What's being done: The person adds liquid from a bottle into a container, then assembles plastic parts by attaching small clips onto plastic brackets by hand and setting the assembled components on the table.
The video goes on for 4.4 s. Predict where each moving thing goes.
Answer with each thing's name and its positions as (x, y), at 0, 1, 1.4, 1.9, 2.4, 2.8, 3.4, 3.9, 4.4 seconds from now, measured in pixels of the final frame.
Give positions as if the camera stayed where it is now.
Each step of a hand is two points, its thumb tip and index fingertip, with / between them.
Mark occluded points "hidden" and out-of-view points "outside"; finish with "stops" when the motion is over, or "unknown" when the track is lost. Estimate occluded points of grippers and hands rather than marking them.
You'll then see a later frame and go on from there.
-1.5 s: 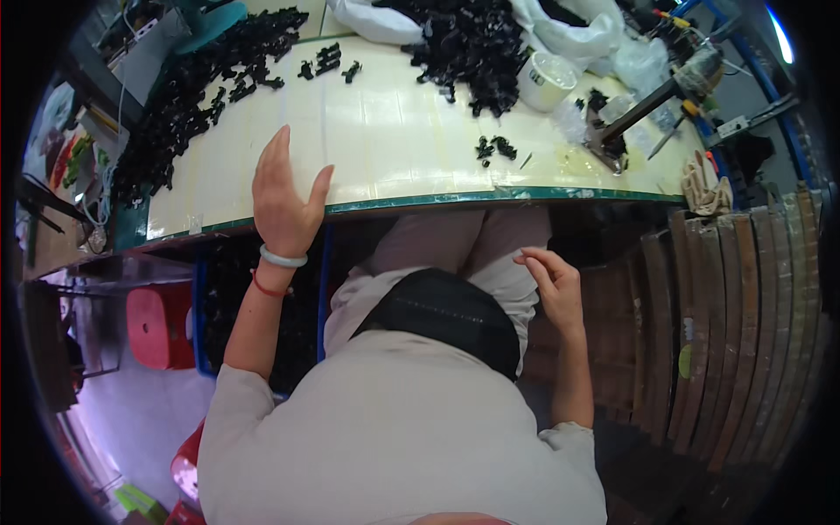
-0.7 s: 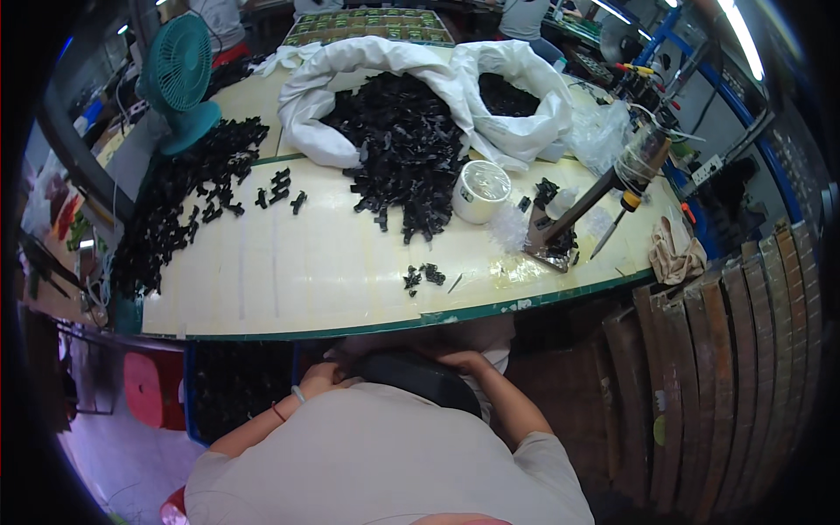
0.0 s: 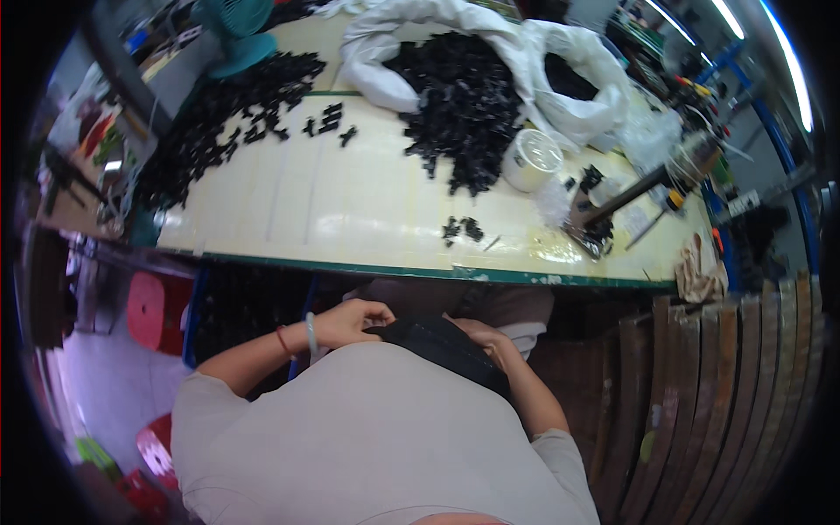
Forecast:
right hand: (442, 313)/(431, 329) (443, 265)/(442, 278) (429, 276)/(429, 288) (407, 286)/(403, 294) (436, 332)/(432, 338) (443, 329)/(437, 319) (431, 317)/(433, 301) (440, 299)/(440, 298) (472, 300)/(474, 293)

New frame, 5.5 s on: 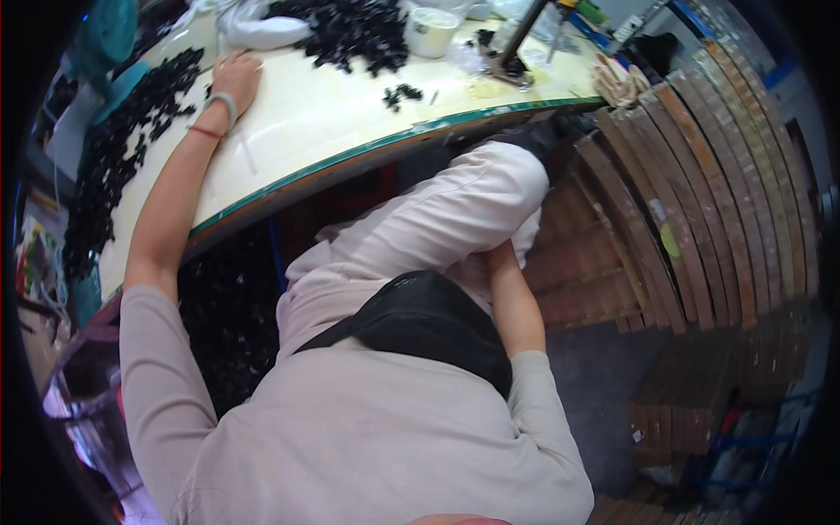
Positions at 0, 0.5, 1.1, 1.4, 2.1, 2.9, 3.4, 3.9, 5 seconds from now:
left hand: (256, 73)/(257, 67) (254, 73)/(256, 57) (280, 81)/(278, 47) (357, 116)/(365, 80) (382, 120)/(386, 85) (428, 104)/(430, 88) (423, 92)/(422, 77) (427, 100)/(426, 75) (407, 93)/(407, 64)
right hand: (482, 193)/(482, 180) (536, 187)/(525, 169) (522, 205)/(515, 207) (492, 120)/(491, 106) outside outside outside outside (458, 16)/(441, 30)

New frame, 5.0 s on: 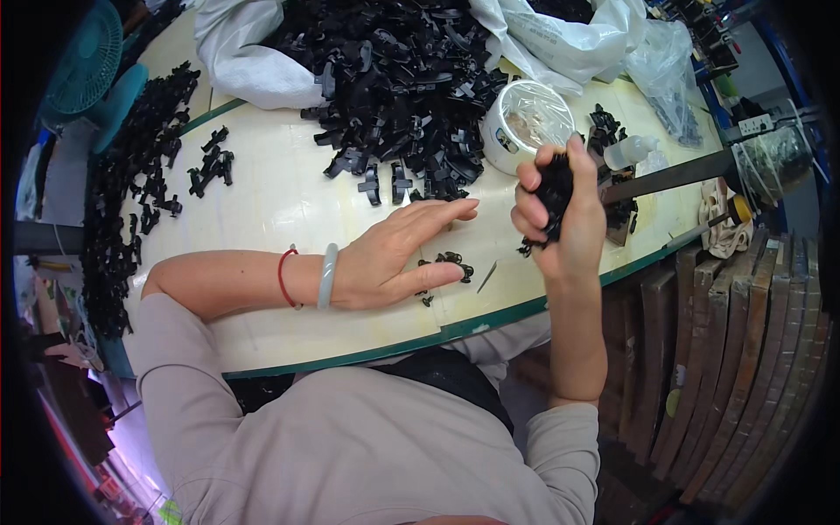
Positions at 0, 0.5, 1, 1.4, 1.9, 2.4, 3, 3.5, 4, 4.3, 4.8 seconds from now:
white plastic tub covered with clear film: (526, 126) (526, 126) (526, 126) (539, 118) (550, 111) (508, 103) (498, 106) (528, 109) (533, 103) (533, 101) (501, 101)
handful of small black clips: (553, 197) (499, 235) (477, 242) stops
left hand: (451, 278)/(472, 201) (464, 322)/(486, 204) (487, 282)/(494, 182) (578, 152)/(582, 54) (559, 151)/(570, 65) (518, 143)/(537, 57) (505, 140)/(521, 50) (535, 146)/(542, 57) (544, 138)/(547, 60) (544, 138)/(544, 60) (514, 124)/(512, 52)
right hand: (581, 141)/(543, 161) (534, 199)/(507, 194) (512, 221)/(500, 217) (524, 195)/(518, 179) (529, 203)/(523, 178) (485, 222)/(489, 205) (541, 179)/(551, 149) (534, 152)/(535, 132) (539, 146)/(541, 121) (537, 139)/(541, 118) (520, 156)/(522, 119)

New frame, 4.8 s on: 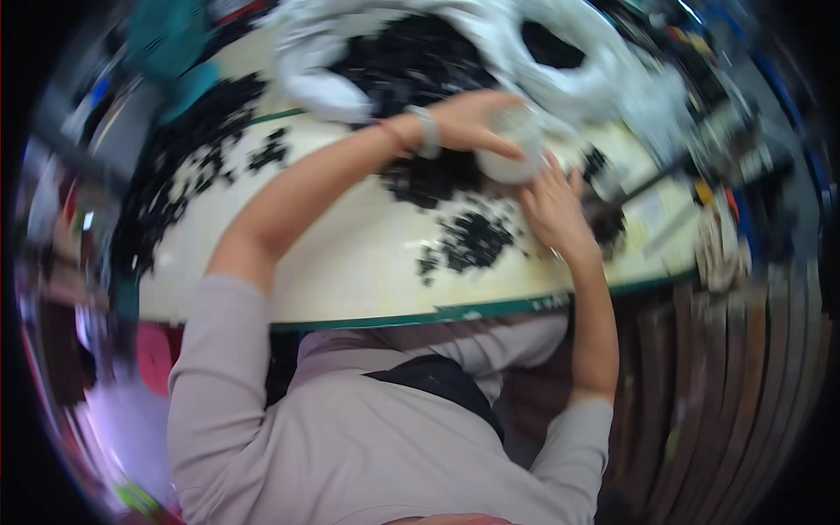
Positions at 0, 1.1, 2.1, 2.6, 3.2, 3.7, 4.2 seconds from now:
white plastic tub covered with clear film: (509, 142) (524, 159) (527, 167) stops
small translucent squeeze bottle: (619, 182) (619, 182) (619, 182) (619, 182) (620, 185) (632, 171) (598, 187)
left hand: (517, 157)/(521, 104) (521, 182)/(551, 130) (516, 118)/(530, 96) (620, 127)/(608, 133) (610, 192)/(629, 163) (619, 188)/(633, 165) (552, 147)/(584, 94)
right hand: (524, 191)/(529, 161) (534, 202)/(536, 193) (538, 260)/(539, 244) (544, 246)/(546, 232) (549, 249)/(553, 236) (569, 249)/(578, 233) (632, 193)/(598, 179)

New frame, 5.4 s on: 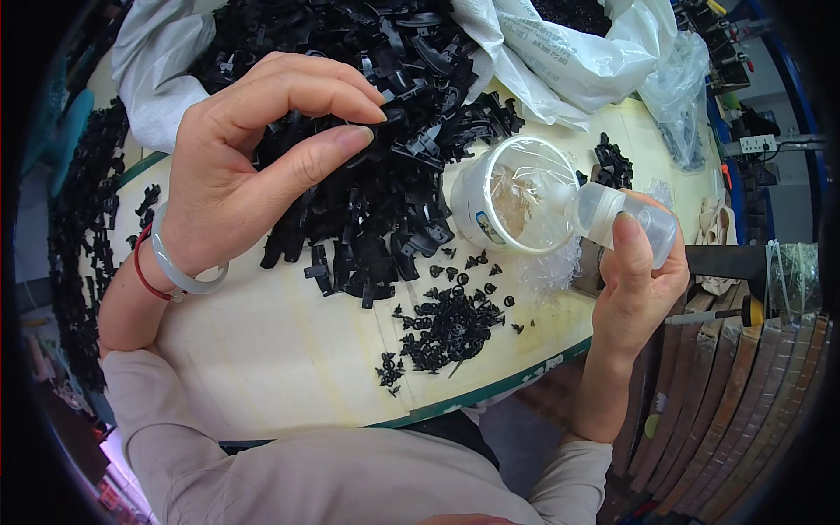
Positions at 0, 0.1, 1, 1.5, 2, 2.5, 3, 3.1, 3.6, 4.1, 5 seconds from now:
small translucent squeeze bottle: (617, 219) (618, 218) (615, 216) (621, 213) (641, 214) (701, 236) (641, 199) (635, 204) stops
right hand: (619, 222)/(624, 200) (618, 224)/(625, 198) (616, 219)/(620, 198) (634, 210)/(620, 192) (666, 209)/(614, 196) (651, 250)/(605, 244) (555, 348)/(534, 347) (558, 348)/(538, 346) (528, 358)/(519, 348) (487, 350)/(501, 338) (447, 352)/(444, 351)

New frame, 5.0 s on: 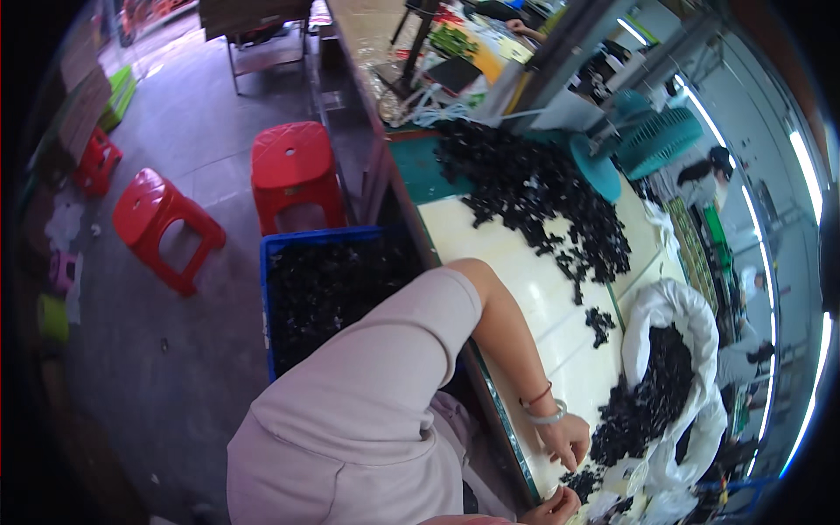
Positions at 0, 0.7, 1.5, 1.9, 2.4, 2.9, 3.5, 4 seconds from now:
left hand: (570, 471)/(565, 470) (571, 467)/(564, 466) (581, 446)/(576, 450) (583, 459)/(578, 460) (593, 456)/(583, 463) (586, 456)/(580, 458) (588, 416)/(605, 404) (582, 408)/(595, 400)
right hand: (562, 492)/(565, 490) (559, 484)/(568, 467) (569, 462)/(582, 454) (564, 480)/(578, 471) (564, 471)/(581, 462) (574, 474)/(584, 468) (572, 474)/(592, 469) (625, 490)/(639, 479)

